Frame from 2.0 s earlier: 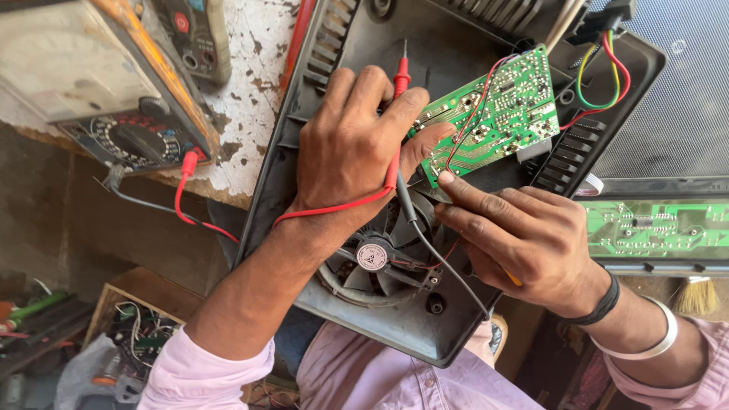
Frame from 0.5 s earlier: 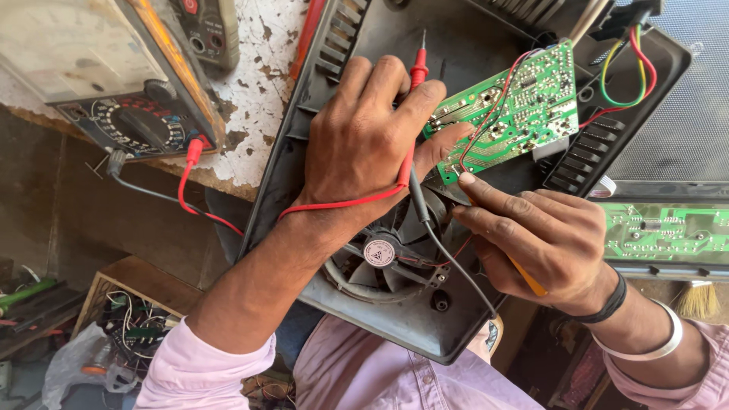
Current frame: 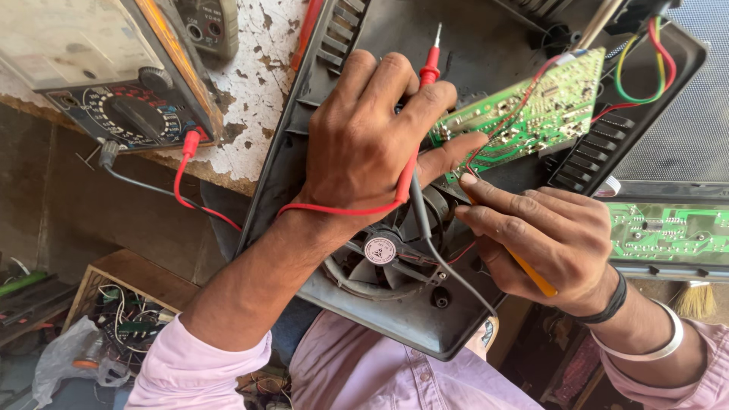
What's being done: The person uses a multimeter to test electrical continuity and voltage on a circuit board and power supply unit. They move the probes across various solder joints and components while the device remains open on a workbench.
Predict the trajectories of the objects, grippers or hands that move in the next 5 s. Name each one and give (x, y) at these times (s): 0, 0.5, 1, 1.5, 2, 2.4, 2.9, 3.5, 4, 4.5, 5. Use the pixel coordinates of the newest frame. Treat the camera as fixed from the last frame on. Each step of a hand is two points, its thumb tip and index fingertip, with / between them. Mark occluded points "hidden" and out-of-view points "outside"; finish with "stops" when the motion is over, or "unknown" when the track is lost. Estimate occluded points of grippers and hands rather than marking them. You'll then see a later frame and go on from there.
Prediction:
right hand: (486, 227)/(470, 206) (490, 225)/(472, 206) (487, 228)/(470, 206) (488, 228)/(471, 208) (489, 226)/(470, 207) (484, 218)/(474, 200) (475, 209)/(466, 192) (486, 214)/(463, 191) (485, 220)/(458, 196) (489, 214)/(465, 192) (489, 214)/(465, 195)

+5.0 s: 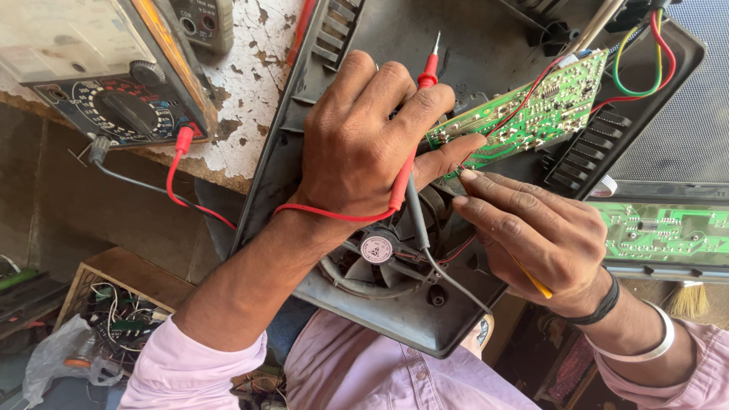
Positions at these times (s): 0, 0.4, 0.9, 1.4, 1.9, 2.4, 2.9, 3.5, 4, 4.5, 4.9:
green circuit board: (522, 115) (525, 112) (525, 112) (524, 110) (520, 112) (521, 111) (524, 114) (529, 107) stops
black multimeter probe: (415, 212) (416, 211) (416, 212) (416, 211) (415, 211) (413, 209) (420, 206) (424, 207) (424, 207) (420, 202) (422, 198)
yellow tweezers: (529, 274) (535, 273) (538, 274) (536, 276) (527, 265) (528, 275) (537, 277) (527, 276) (524, 272) (636, 203) (575, 215)
right hand: (489, 214)/(465, 194) (486, 204)/(476, 189) (487, 208)/(472, 192) (484, 209)/(470, 192) (481, 213)/(468, 195) (479, 212)/(463, 192) (481, 223)/(464, 191) (482, 234)/(466, 198) (479, 232)/(465, 201) (576, 183)/(566, 160) (530, 184)/(536, 165)

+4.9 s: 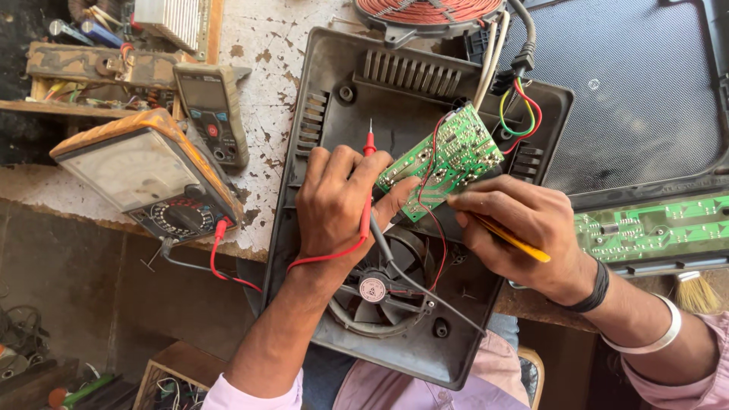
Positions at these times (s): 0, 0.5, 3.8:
green circuit board: (444, 162) (456, 182) (456, 182)
red multimeter probe: (368, 184) (348, 150) (373, 243)
black multimeter probe: (379, 237) (346, 178) (383, 224)
yellow tweezers: (501, 232) (502, 187) (501, 243)
left hand: (414, 180)/(385, 161) (396, 188)/(330, 100) unknown
right hand: (463, 215)/(459, 201) (492, 203)/(509, 190) (574, 311)/(559, 270)

